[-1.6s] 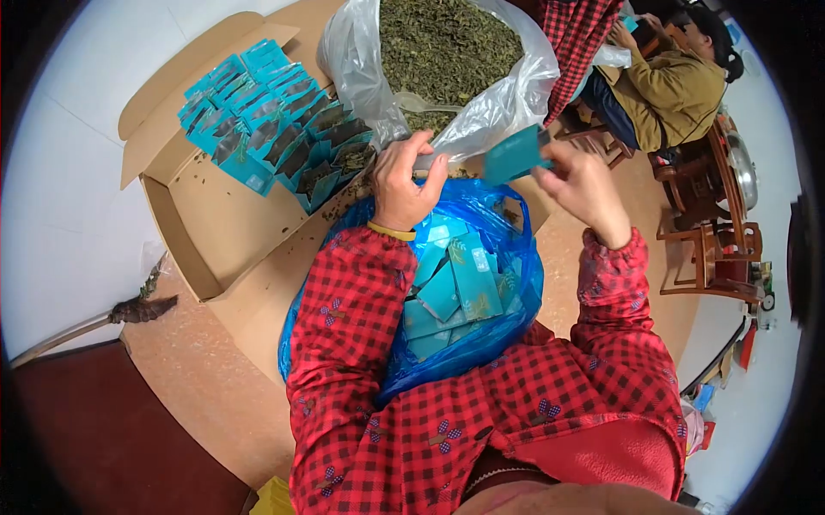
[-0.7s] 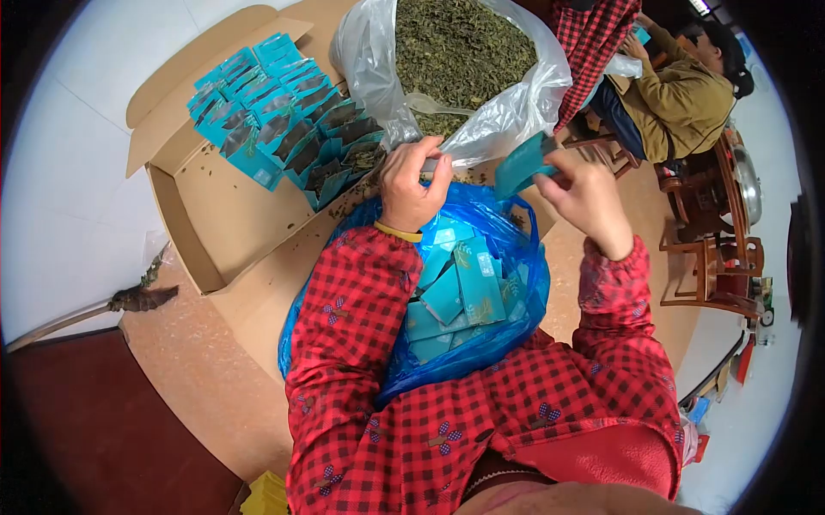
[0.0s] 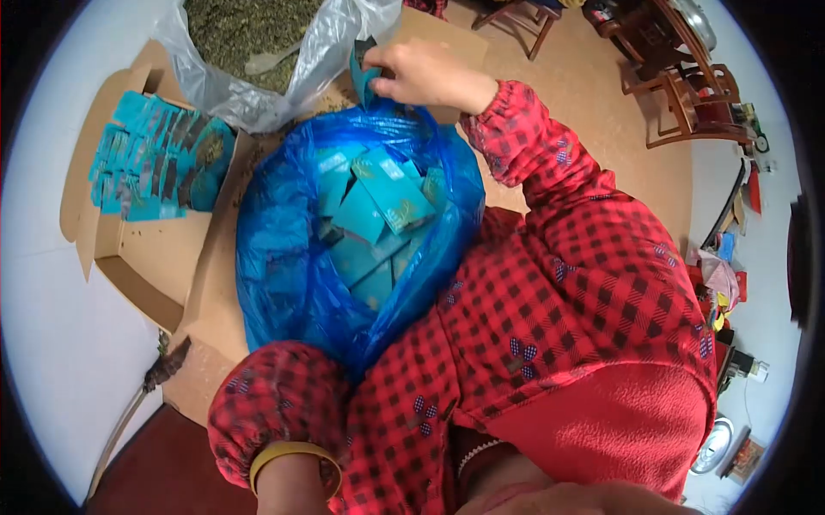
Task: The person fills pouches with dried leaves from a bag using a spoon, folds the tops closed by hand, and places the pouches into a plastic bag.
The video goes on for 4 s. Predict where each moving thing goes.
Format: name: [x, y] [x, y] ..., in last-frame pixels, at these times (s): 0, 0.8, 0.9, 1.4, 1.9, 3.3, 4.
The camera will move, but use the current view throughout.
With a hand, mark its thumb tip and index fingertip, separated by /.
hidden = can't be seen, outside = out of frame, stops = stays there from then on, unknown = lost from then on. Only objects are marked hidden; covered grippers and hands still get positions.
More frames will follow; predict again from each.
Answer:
teal pouch: [362, 75] [367, 86] [361, 91] [363, 91] [341, 74] [346, 221] [336, 234]
right hand: [374, 84]/[371, 69] [379, 70]/[379, 61] [376, 71]/[376, 61] [379, 77]/[378, 67] [368, 86]/[373, 70] [340, 212]/[328, 192] [329, 230]/[316, 220]

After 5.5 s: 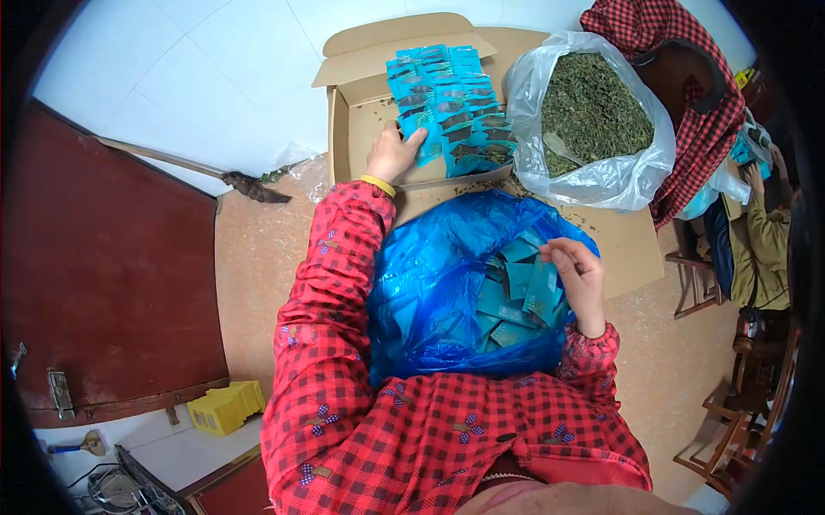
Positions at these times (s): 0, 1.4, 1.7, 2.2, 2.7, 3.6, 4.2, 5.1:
teal pouch: [541, 286] [542, 289] [542, 288] [542, 290] [541, 289] [542, 288] [540, 289] [560, 312]
left hand: [420, 131]/[401, 131] [428, 134]/[413, 113] [424, 136]/[417, 115] [378, 80]/[397, 80] [402, 67]/[432, 68] [393, 90]/[403, 104] [421, 124]/[413, 132] [568, 280]/[595, 242]
right hand: [553, 253]/[547, 245] [556, 272]/[551, 265] [555, 272]/[550, 264] [554, 270]/[549, 265] [554, 267]/[550, 264] [556, 273]/[552, 267] [553, 279]/[550, 271] [572, 291]/[572, 277]

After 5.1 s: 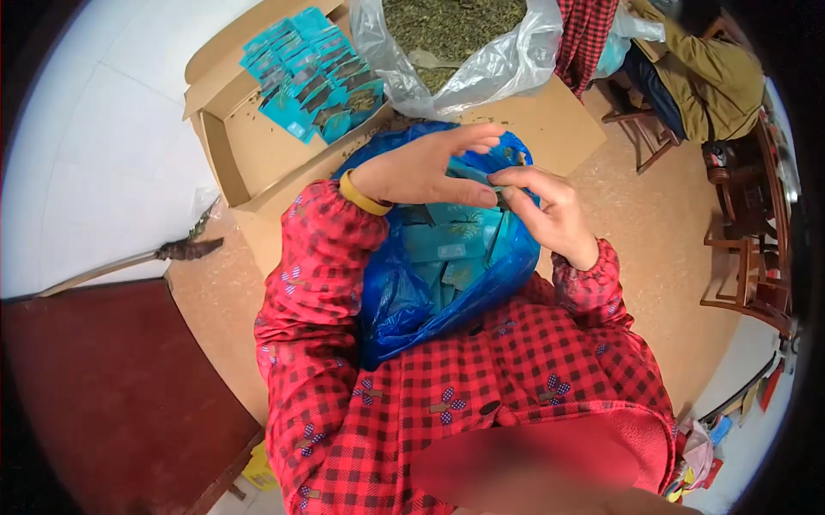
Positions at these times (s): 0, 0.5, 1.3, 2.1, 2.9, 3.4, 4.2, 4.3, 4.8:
teal pouch: [500, 227] [479, 128] [446, 117] [425, 108] [431, 98] stops
clear plastic spoon: [427, 59] [427, 59] [427, 59] [438, 79] [455, 66] [444, 73] [430, 83] [431, 79] [439, 55]
left hand: [487, 190]/[501, 135] [493, 153]/[486, 94] [468, 135]/[447, 89] [448, 116]/[408, 78] [448, 112]/[401, 76] [453, 117]/[410, 78] stops
right hand: [503, 198]/[495, 183] [509, 134]/[504, 121] [462, 119]/[464, 113] [457, 77]/[455, 75] [493, 71]/[491, 69] [498, 84]/[480, 78] [486, 99]/[458, 86] [491, 97]/[463, 83] [490, 64]/[478, 57]

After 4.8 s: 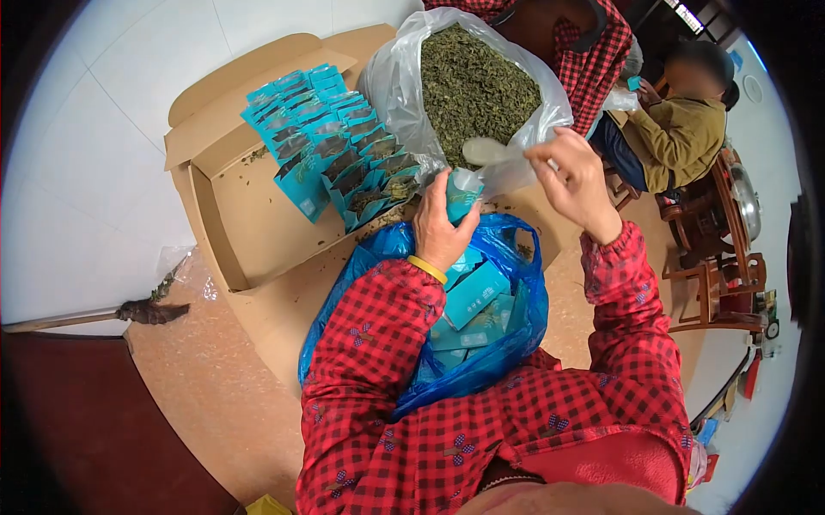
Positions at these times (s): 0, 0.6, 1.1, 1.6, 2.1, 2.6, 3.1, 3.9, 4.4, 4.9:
clear plastic spoon: [487, 152] [465, 118] [484, 149] [486, 144] [454, 109] [487, 142] [485, 145] [484, 118] [489, 175] [457, 117]
right hand: [534, 167]/[526, 160] [485, 110]/[485, 114] [526, 155]/[519, 149] [526, 171]/[519, 159] [474, 102]/[475, 102] [528, 145]/[523, 140] [521, 162]/[520, 153] [516, 121]/[513, 118] [527, 183]/[523, 173] [478, 108]/[481, 111]

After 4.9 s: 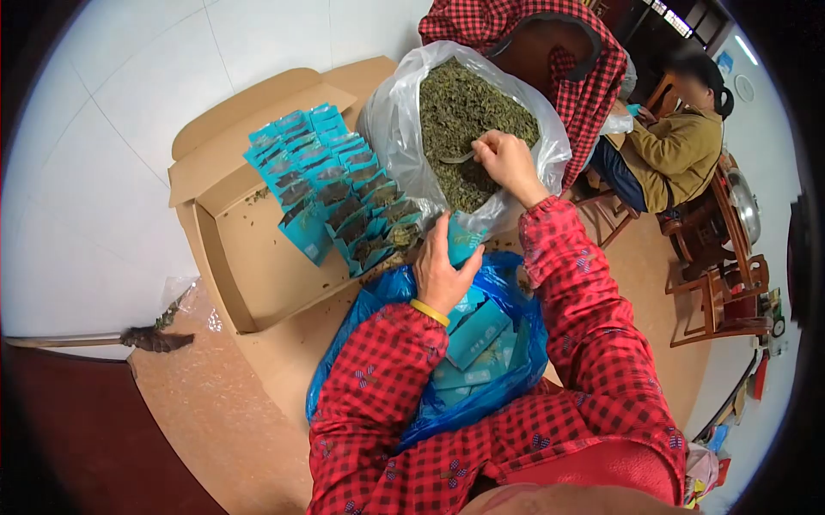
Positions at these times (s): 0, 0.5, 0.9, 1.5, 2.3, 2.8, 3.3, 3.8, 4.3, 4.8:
teal pouch: [465, 238] [461, 237] [463, 240] [480, 256] [455, 235] [457, 236] [454, 252] [459, 241] stops
clear plastic spoon: [456, 157] [486, 179] [482, 219] [463, 210] [482, 177] [479, 209] [463, 238] [464, 201] [475, 182] [479, 179]
left hand: [479, 248]/[445, 211] [476, 248]/[442, 212] [479, 249]/[444, 212] [485, 262]/[465, 231] [471, 243]/[437, 211] stops
right hand: [477, 147]/[480, 149] [521, 180]/[519, 179] [527, 238]/[517, 231] [494, 200]/[493, 200] [521, 179]/[516, 176] [528, 231]/[514, 222] [506, 254]/[486, 244] [475, 181]/[475, 178] [510, 181]/[507, 179] [518, 202]/[509, 186]

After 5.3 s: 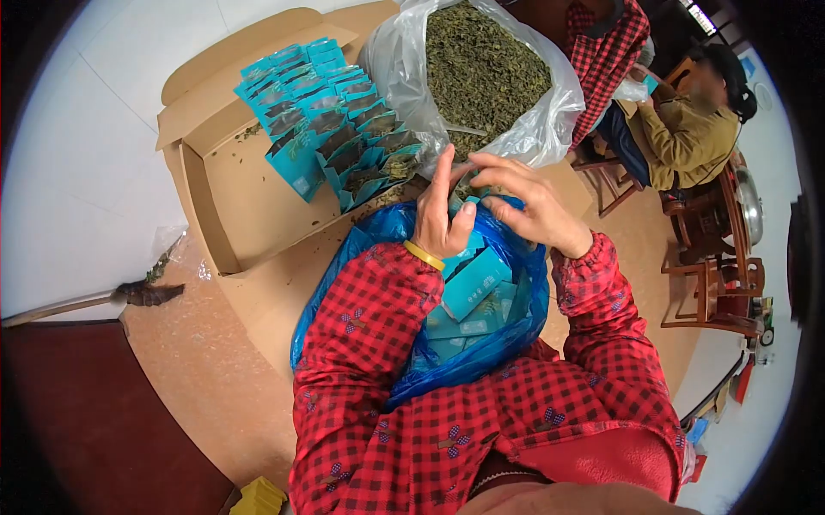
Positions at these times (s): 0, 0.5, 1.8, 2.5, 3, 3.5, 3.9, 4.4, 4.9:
teal pouch: [464, 197] [555, 174] [532, 180] [477, 197] [508, 185] [514, 189] [503, 193] [491, 210] [492, 215]
left hand: [474, 204]/[445, 145] [490, 208]/[464, 152] [418, 511]/outside [355, 169]/[343, 127] [411, 180]/[405, 144] [497, 229]/[491, 195] [497, 215]/[493, 179] [493, 198]/[493, 183] [485, 200]/[489, 186]
right hand: [490, 202]/[476, 179] [570, 187]/[569, 172] [552, 191]/[557, 182] [502, 214]/[481, 201] [532, 194]/[531, 184] [526, 195]/[532, 183] [508, 209]/[511, 197] [513, 200]/[516, 191] [529, 193]/[529, 180]

